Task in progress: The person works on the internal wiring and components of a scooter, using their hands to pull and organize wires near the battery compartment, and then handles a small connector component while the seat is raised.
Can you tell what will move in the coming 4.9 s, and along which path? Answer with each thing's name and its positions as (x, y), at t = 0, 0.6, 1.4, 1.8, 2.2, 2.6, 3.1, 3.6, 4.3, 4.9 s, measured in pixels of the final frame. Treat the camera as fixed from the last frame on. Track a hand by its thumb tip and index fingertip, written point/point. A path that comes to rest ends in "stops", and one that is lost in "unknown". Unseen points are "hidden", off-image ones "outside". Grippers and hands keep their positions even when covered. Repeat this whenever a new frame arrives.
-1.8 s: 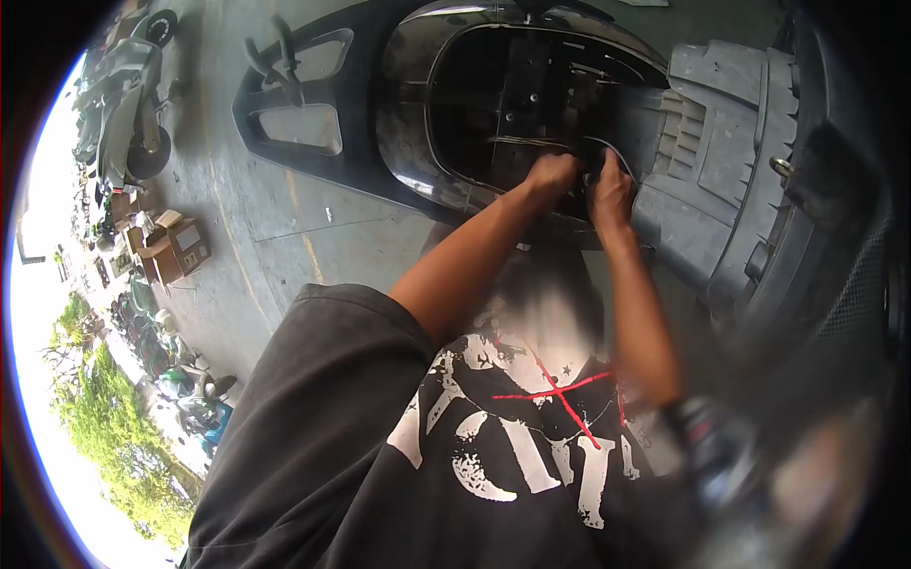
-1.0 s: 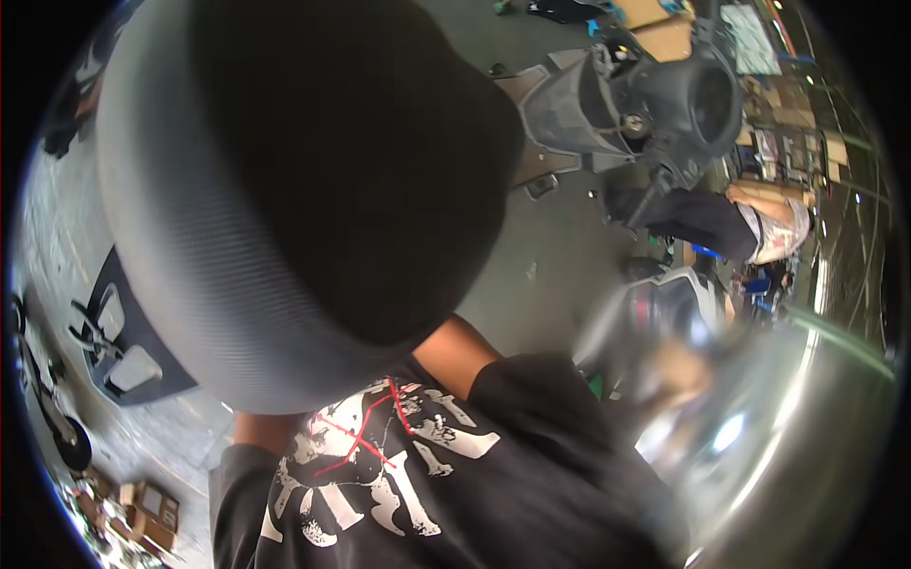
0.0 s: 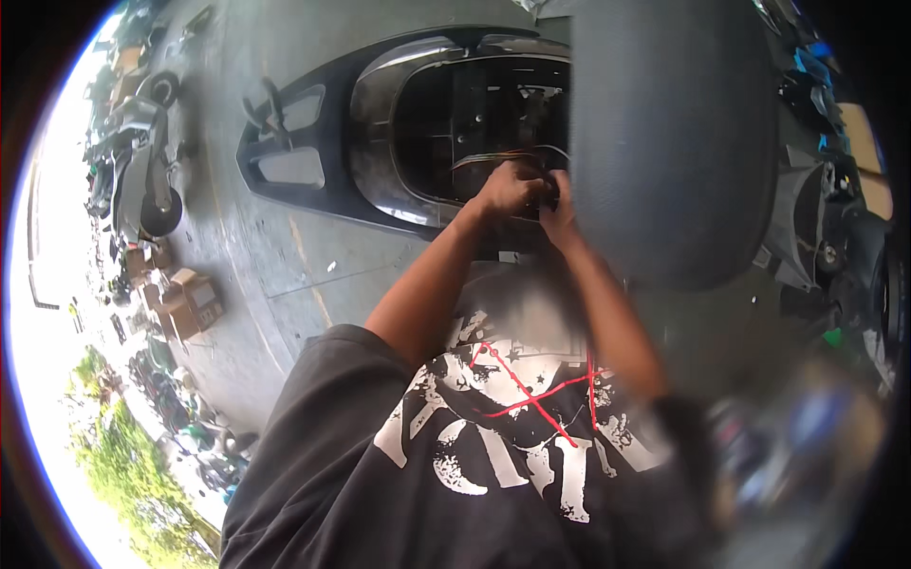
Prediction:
multicolored wire harness with connector: (542, 174) (561, 185) (556, 174) (552, 175) (554, 174) (557, 175) (551, 174) (563, 180) (553, 172) (546, 170)
left hand: (540, 181)/(544, 186) (566, 177)/(560, 179) (554, 182)/(551, 185) (539, 196)/(546, 193) (545, 188)/(552, 172) (546, 187)/(549, 176) (556, 189)/(553, 183) (563, 196)/(560, 180) (554, 187)/(561, 183) (543, 186)/(554, 176)
right hand: (543, 195)/(551, 177) (550, 208)/(567, 200) (569, 180)/(567, 161) (554, 187)/(558, 169) (552, 184)/(560, 179) (553, 186)/(561, 179) (547, 190)/(553, 170) (553, 204)/(564, 191) (564, 192)/(568, 173) (557, 165)/(556, 152)

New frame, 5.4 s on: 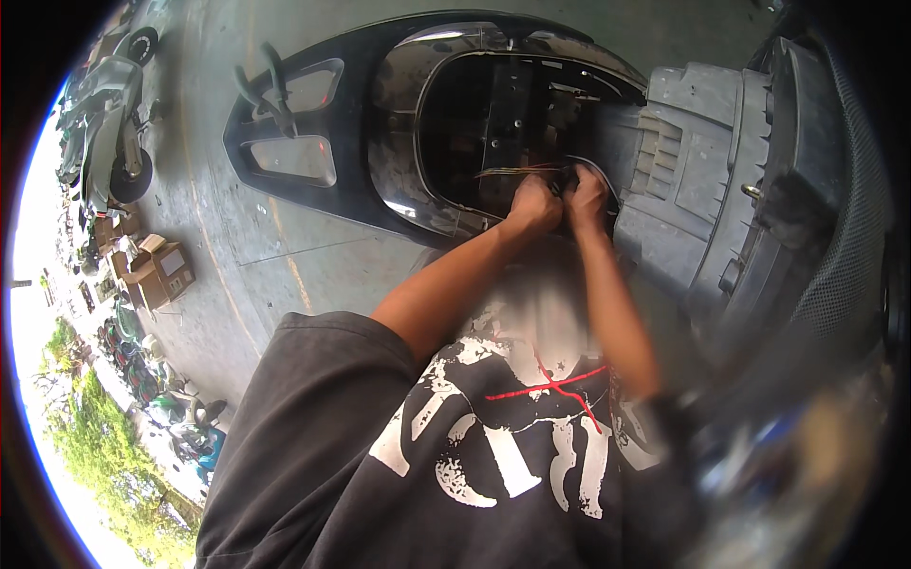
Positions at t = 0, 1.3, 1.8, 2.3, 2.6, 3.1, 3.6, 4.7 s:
left hand: (553, 196)/(554, 178) (553, 194)/(555, 182) (555, 189)/(556, 180) (562, 182)/(561, 187) (562, 181)/(565, 188) (561, 179)/(569, 175) (568, 175)/(575, 174) (562, 196)/(569, 184)
right hand: (574, 179)/(574, 164) (559, 184)/(570, 167) (569, 185)/(577, 173) (570, 195)/(581, 179) (561, 207)/(574, 186) (574, 209)/(587, 199) (585, 178)/(593, 167) (563, 189)/(571, 170)

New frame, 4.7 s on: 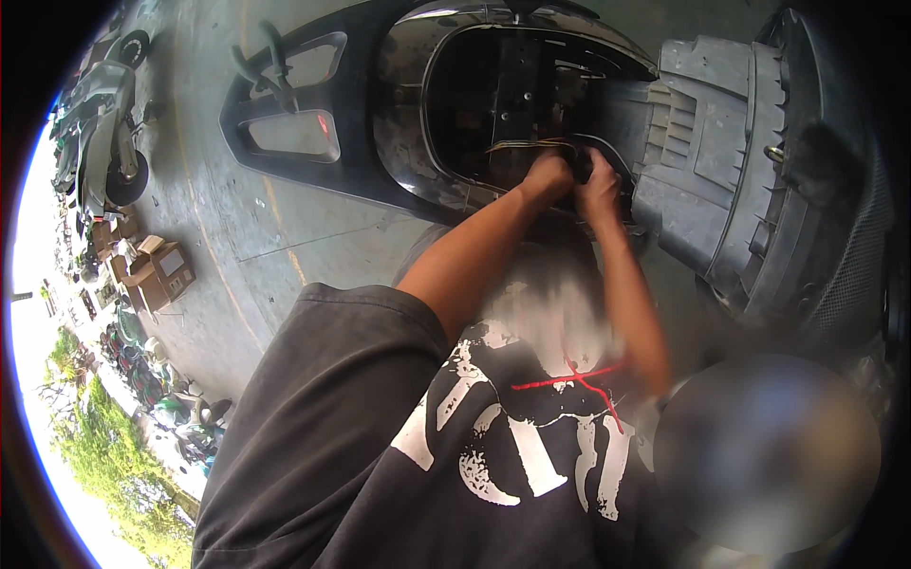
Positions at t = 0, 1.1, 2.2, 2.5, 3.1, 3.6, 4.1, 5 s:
multicolored wire harness with connector: (572, 156) (580, 174) (594, 187) (593, 180) (600, 186) (596, 193) (586, 182) (590, 166)
left hand: (571, 175)/(577, 162) (581, 170)/(571, 149) (592, 252)/(608, 228) (583, 239)/(590, 220) (570, 160)/(573, 142) (577, 142)/(571, 127) (561, 140)/(558, 132) (565, 138)/(579, 117)
right hand: (573, 166)/(580, 147) (563, 176)/(576, 163) (616, 179)/(582, 167) (605, 184)/(593, 183) (612, 179)/(603, 180) (598, 167)/(593, 168) (577, 170)/(591, 169) (580, 153)/(589, 151)

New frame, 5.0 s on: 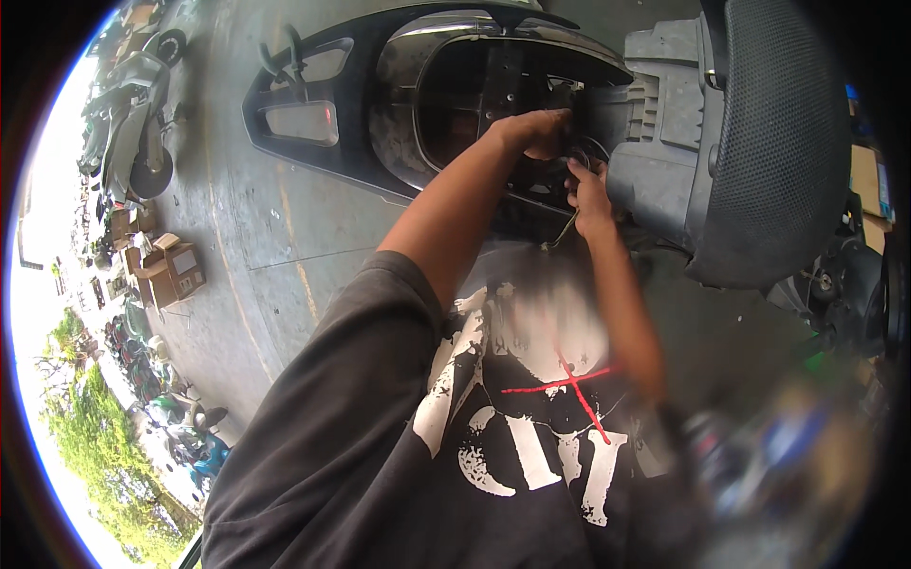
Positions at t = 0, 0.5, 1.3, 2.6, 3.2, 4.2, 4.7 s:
left hand: (554, 148)/(568, 128) (559, 184)/(560, 158) (561, 165)/(576, 153) (547, 171)/(547, 157) (566, 170)/(556, 151) (578, 147)/(571, 140) (570, 163)/(565, 155)
right hand: (566, 159)/(577, 159) (590, 168)/(589, 171) (586, 180)/(578, 184) (586, 170)/(582, 155) (575, 168)/(575, 157) (582, 152)/(575, 167) (573, 167)/(575, 171)

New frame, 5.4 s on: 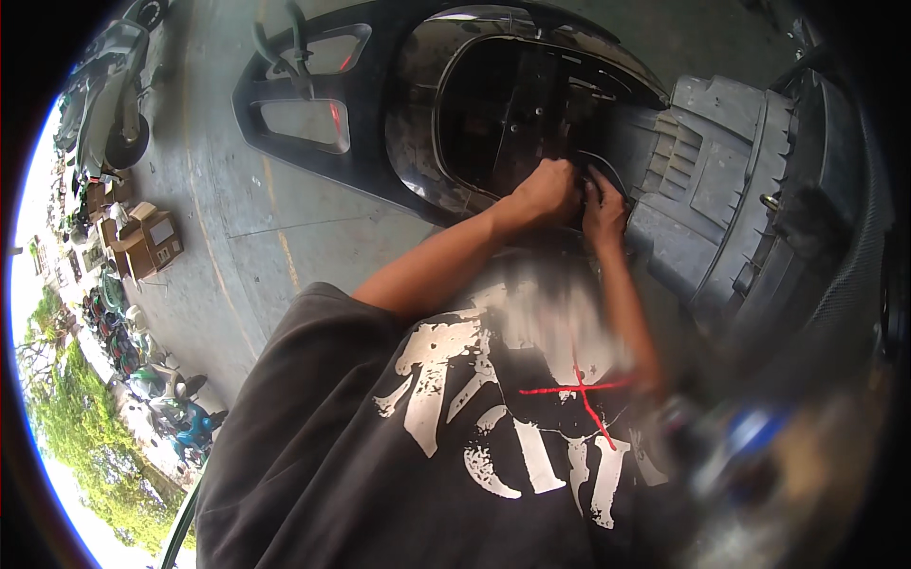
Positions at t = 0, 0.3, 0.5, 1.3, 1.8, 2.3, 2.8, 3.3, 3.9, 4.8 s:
left hand: (575, 198)/(569, 183) (582, 186)/(569, 189) (580, 186)/(571, 194) (570, 194)/(565, 169) (570, 193)/(585, 178) (563, 187)/(575, 168) (581, 201)/(574, 182) (577, 187)/(577, 173) (569, 187)/(568, 172) (573, 149)/(564, 170)
right hand: (590, 180)/(590, 165) (578, 175)/(587, 161) (572, 172)/(583, 158) (584, 170)/(590, 161) (583, 174)/(590, 161) (580, 172)/(589, 161) (589, 182)/(591, 170) (590, 179)/(592, 167) (580, 183)/(586, 171) (576, 174)/(584, 160)

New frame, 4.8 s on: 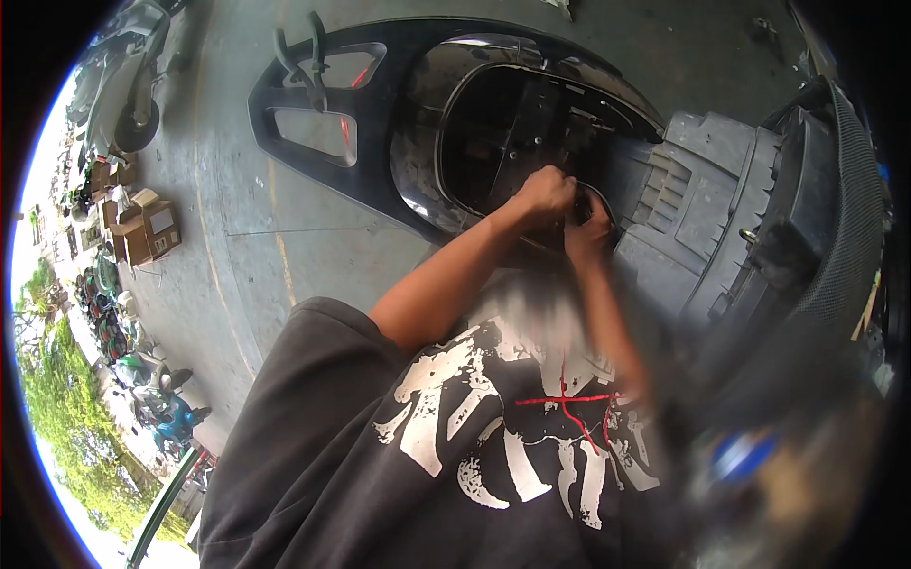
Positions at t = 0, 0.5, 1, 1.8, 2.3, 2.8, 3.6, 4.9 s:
left hand: (570, 177)/(560, 196) (583, 160)/(578, 180) (580, 191)/(584, 172) (580, 180)/(578, 162) (567, 223)/(570, 206) (563, 220)/(563, 202) (560, 217)/(567, 204) (563, 208)/(559, 212)
right hand: (571, 200)/(580, 188) (571, 198)/(581, 193) (586, 191)/(589, 184) (587, 190)/(587, 192) (589, 189)/(595, 192) (577, 193)/(579, 191) (572, 205)/(581, 189) (598, 186)/(586, 192)

